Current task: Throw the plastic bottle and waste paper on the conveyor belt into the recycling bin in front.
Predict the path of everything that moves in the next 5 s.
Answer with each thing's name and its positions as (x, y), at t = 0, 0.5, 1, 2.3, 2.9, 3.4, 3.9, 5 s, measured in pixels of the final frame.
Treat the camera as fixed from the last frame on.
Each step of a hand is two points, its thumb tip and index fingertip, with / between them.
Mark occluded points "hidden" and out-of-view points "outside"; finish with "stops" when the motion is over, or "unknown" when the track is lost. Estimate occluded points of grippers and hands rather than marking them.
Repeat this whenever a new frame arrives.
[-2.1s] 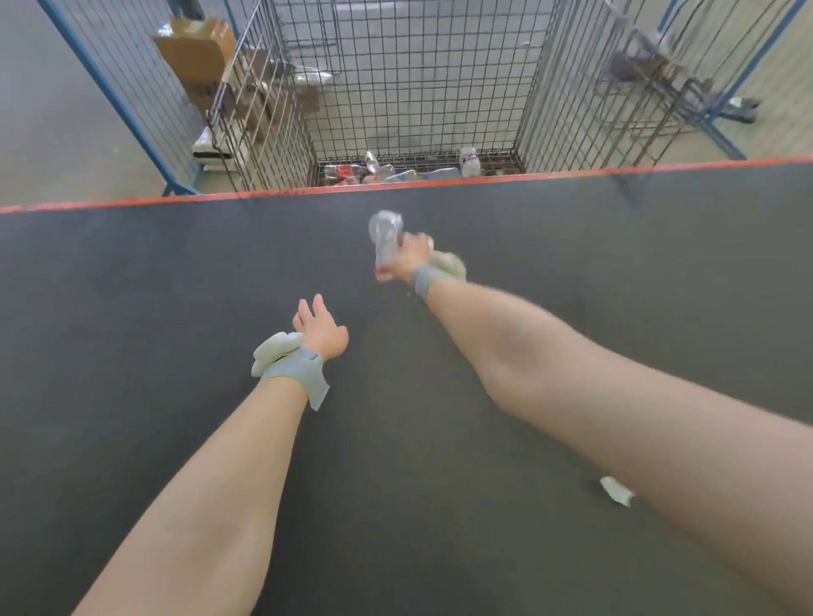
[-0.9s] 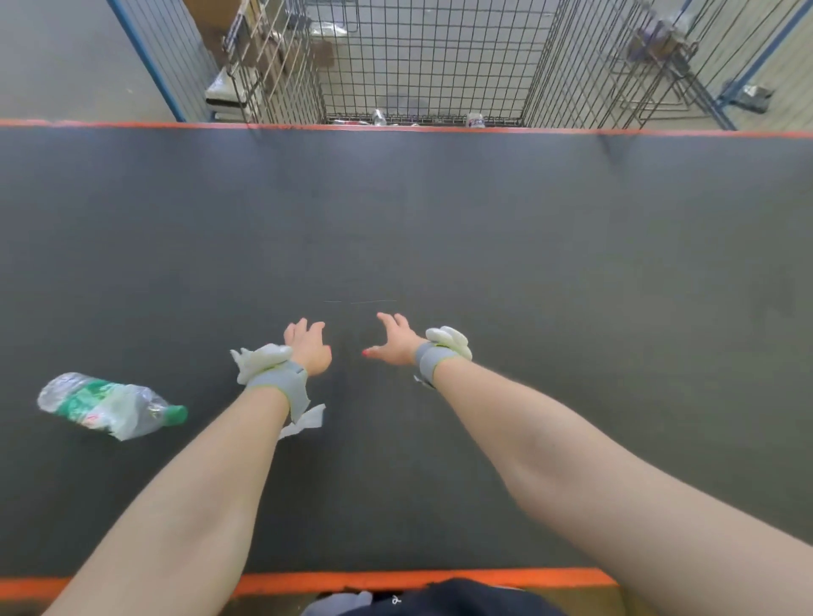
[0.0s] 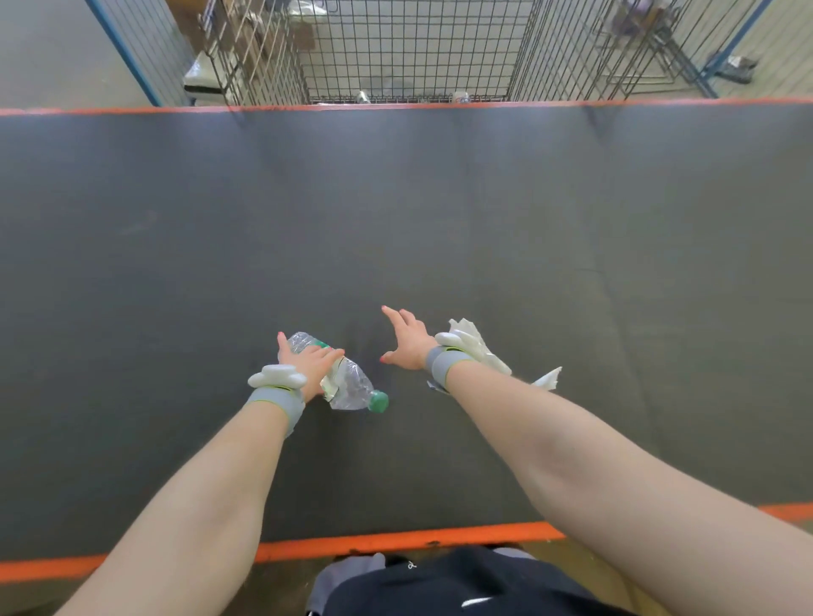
crushed bottle with green label and cap: (338, 377) (434, 324) (339, 27) hidden hidden hidden hidden hidden
water bottle with dark blue label: hidden hidden hidden (156, 358) (306, 335) (349, 210) (332, 53) hidden
left hand: (319, 386)/(339, 347) (379, 342)/(403, 311) (372, 122)/(318, 92) (284, 319)/(264, 302) (338, 366)/(302, 317) (359, 220)/(333, 220) (336, 118)/(298, 123) (233, 339)/(205, 310)
right hand: (384, 356)/(388, 306) (420, 292)/(426, 253) (378, 113)/(394, 91) (328, 390)/(338, 326) (402, 331)/(405, 288) (395, 227)/(403, 201) (340, 120)/(356, 96) (312, 330)/(328, 290)

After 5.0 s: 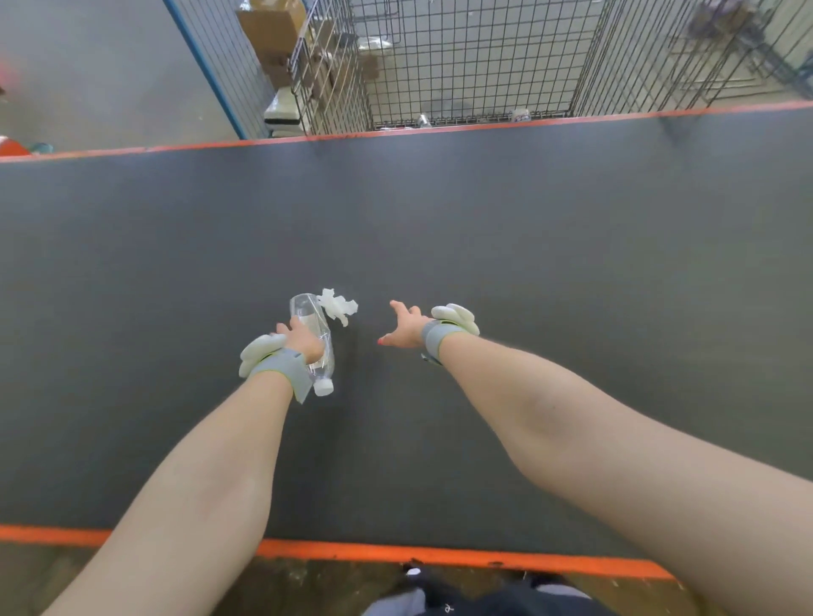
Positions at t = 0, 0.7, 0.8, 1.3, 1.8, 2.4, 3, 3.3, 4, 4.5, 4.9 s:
clear unlabelled bottle with white cap: (314, 340) (420, 262) (422, 238) (423, 77) (439, 97) hidden hidden hidden hidden hidden hidden
water bottle with light blue label: hidden hidden hidden hidden hidden (115, 303) (115, 303) (115, 303) (376, 261) (420, 152) (414, 56)
left hand: (311, 345)/(287, 318) (359, 292)/(342, 269) (371, 271)/(354, 248) (395, 209)/(380, 190) (391, 313)/(372, 282) (399, 353)/(372, 317) (347, 347)/(311, 316) (307, 357)/(268, 321) (392, 323)/(356, 297) (422, 159)/(407, 179) (424, 161)/(391, 161)
right hand: (382, 340)/(397, 302) (404, 284)/(441, 269) (407, 257)/(442, 248) (402, 116)/(428, 110) (426, 289)/(444, 256) (434, 350)/(449, 297) (411, 341)/(420, 290) (384, 340)/(394, 292) (432, 316)/(438, 276) (456, 203)/(471, 172) (428, 166)/(443, 137)

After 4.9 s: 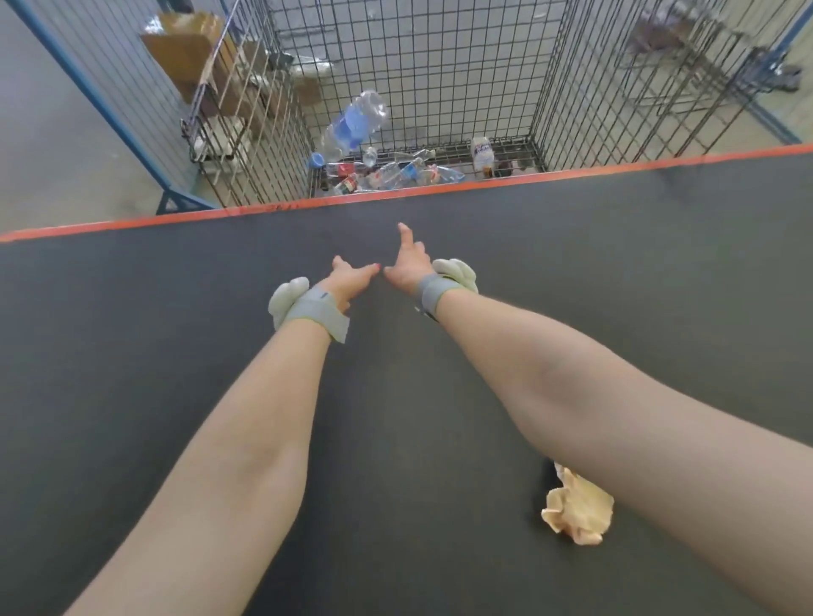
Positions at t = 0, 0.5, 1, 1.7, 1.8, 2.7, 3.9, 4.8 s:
short clear bottle with white cap: hidden hidden outside outside outside (384, 379) hidden hidden
left hand: (380, 267)/(334, 262) (352, 476)/(312, 430) outside/(347, 568) outside/(180, 572) outside/(164, 571) (327, 403)/(296, 370) outside/(340, 537) outside/(165, 615)
right hand: (386, 273)/(402, 229) (407, 459)/(414, 396) (458, 598)/(477, 522) outside/(336, 548) outside/(306, 566) (368, 381)/(404, 360) (441, 589)/(450, 500) outside/(340, 566)

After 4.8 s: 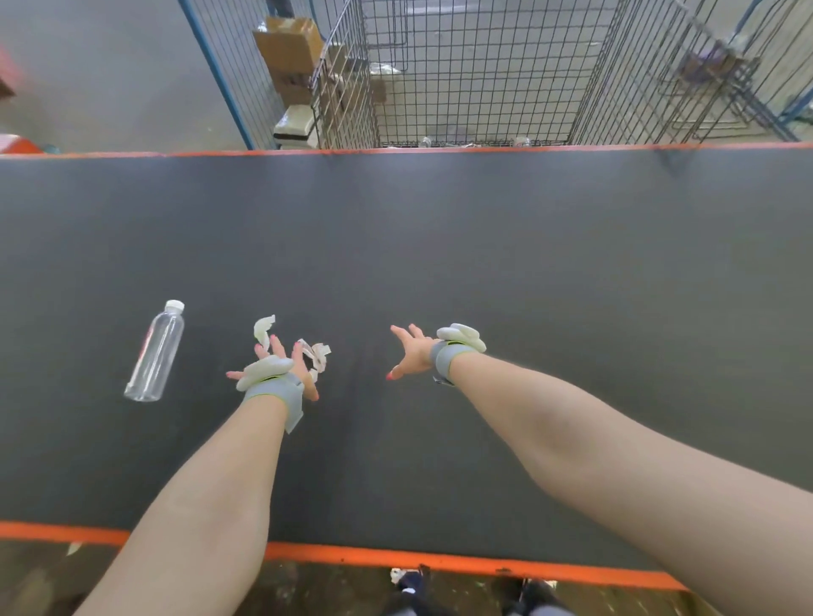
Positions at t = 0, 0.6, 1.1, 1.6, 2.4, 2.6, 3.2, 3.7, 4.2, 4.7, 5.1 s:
clear bottle with red side label: (155, 353) (155, 353) (377, 341) (420, 150) (462, 116) hidden hidden hidden hidden hidden hidden
long clear cylindrical bottle: hidden hidden hidden hidden hidden hidden (190, 267) (190, 267) (190, 267) (368, 222) (437, 162)
left hand: (319, 391)/(289, 340) (261, 372)/(244, 351) (305, 349)/(299, 326) (370, 239)/(358, 217) (384, 295)/(367, 264) (397, 351)/(364, 311) (380, 362)/(351, 320) (317, 363)/(293, 328) (280, 337)/(258, 307) (314, 328)/(298, 301) (360, 288)/(344, 263)
right hand: (391, 377)/(396, 326) (346, 362)/(356, 325) (362, 363)/(394, 310) (408, 149)/(446, 154) (415, 266)/(436, 237) (422, 333)/(449, 297) (437, 350)/(448, 302) (398, 343)/(415, 308) (340, 322)/(355, 284) (364, 307)/(398, 275) (414, 266)/(448, 245)

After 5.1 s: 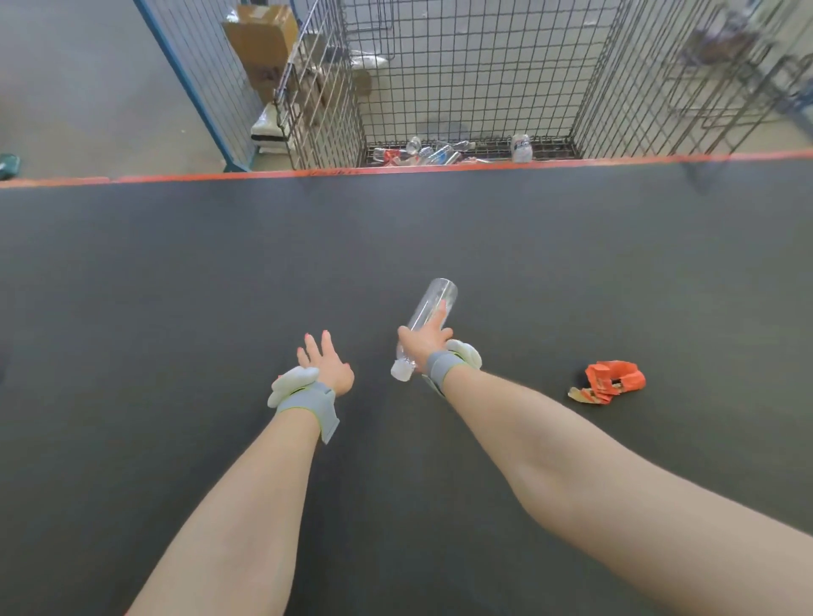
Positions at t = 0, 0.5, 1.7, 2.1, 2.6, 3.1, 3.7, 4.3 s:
long clear cylindrical bottle: (426, 326) (458, 117) hidden hidden hidden hidden hidden hidden
bottle with blue and yellow label: hidden hidden (329, 400) (412, 391) (446, 172) hidden hidden hidden
left hand: (340, 363)/(320, 331) (375, 286)/(356, 258) (310, 414)/(288, 372) (337, 416)/(314, 377) (377, 310)/(356, 281) (382, 378)/(353, 342) (389, 434)/(403, 401) (358, 458)/(336, 407)
right hand: (405, 332)/(446, 301) (408, 178)/(441, 166) (372, 411)/(404, 361) (403, 414)/(432, 360) (426, 174)/(455, 176) (407, 293)/(436, 271) (452, 393)/(476, 354) (419, 406)/(432, 355)

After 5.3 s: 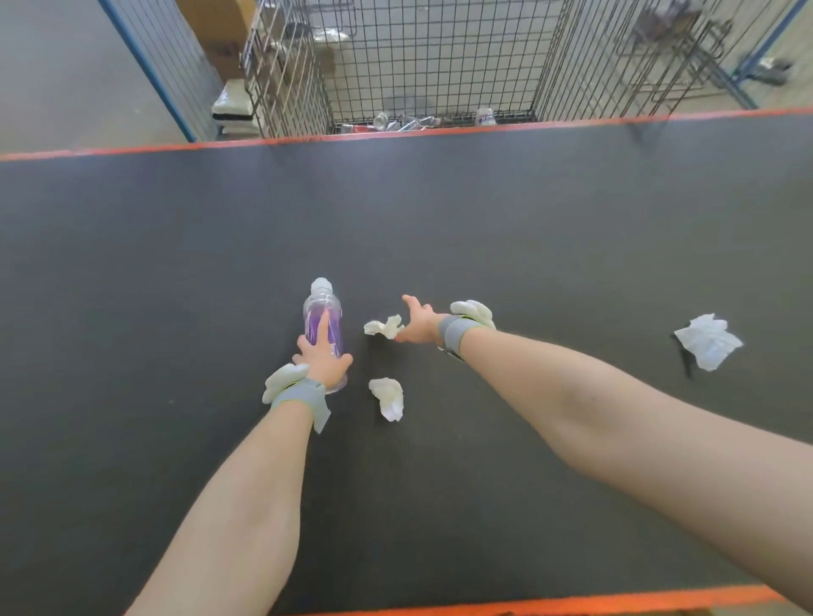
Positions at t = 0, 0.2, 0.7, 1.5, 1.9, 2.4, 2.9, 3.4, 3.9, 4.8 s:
bottle with purple label: (324, 333) (365, 273) (368, 93) hidden hidden hidden hidden hidden hidden hidden
bottle with red and gold label: hidden hidden hidden (65, 424) (65, 424) (65, 424) (345, 375) (400, 168) hidden hidden
left hand: (346, 358)/(323, 315) (377, 276)/(347, 261) (366, 102)/(341, 116) (368, 334)/(339, 314) (311, 383)/(280, 353) (270, 403)/(230, 365) (298, 374)/(272, 346) (349, 247)/(324, 225) (365, 245)/(343, 222) (375, 408)/(348, 369)
right hand: (398, 338)/(409, 298) (413, 280)/(428, 247) (406, 139)/(429, 113) (402, 303)/(419, 265) (374, 362)/(385, 315) (332, 411)/(350, 347) (344, 382)/(364, 340) (385, 199)/(422, 188) (385, 214)/(412, 191) (427, 391)/(436, 339)

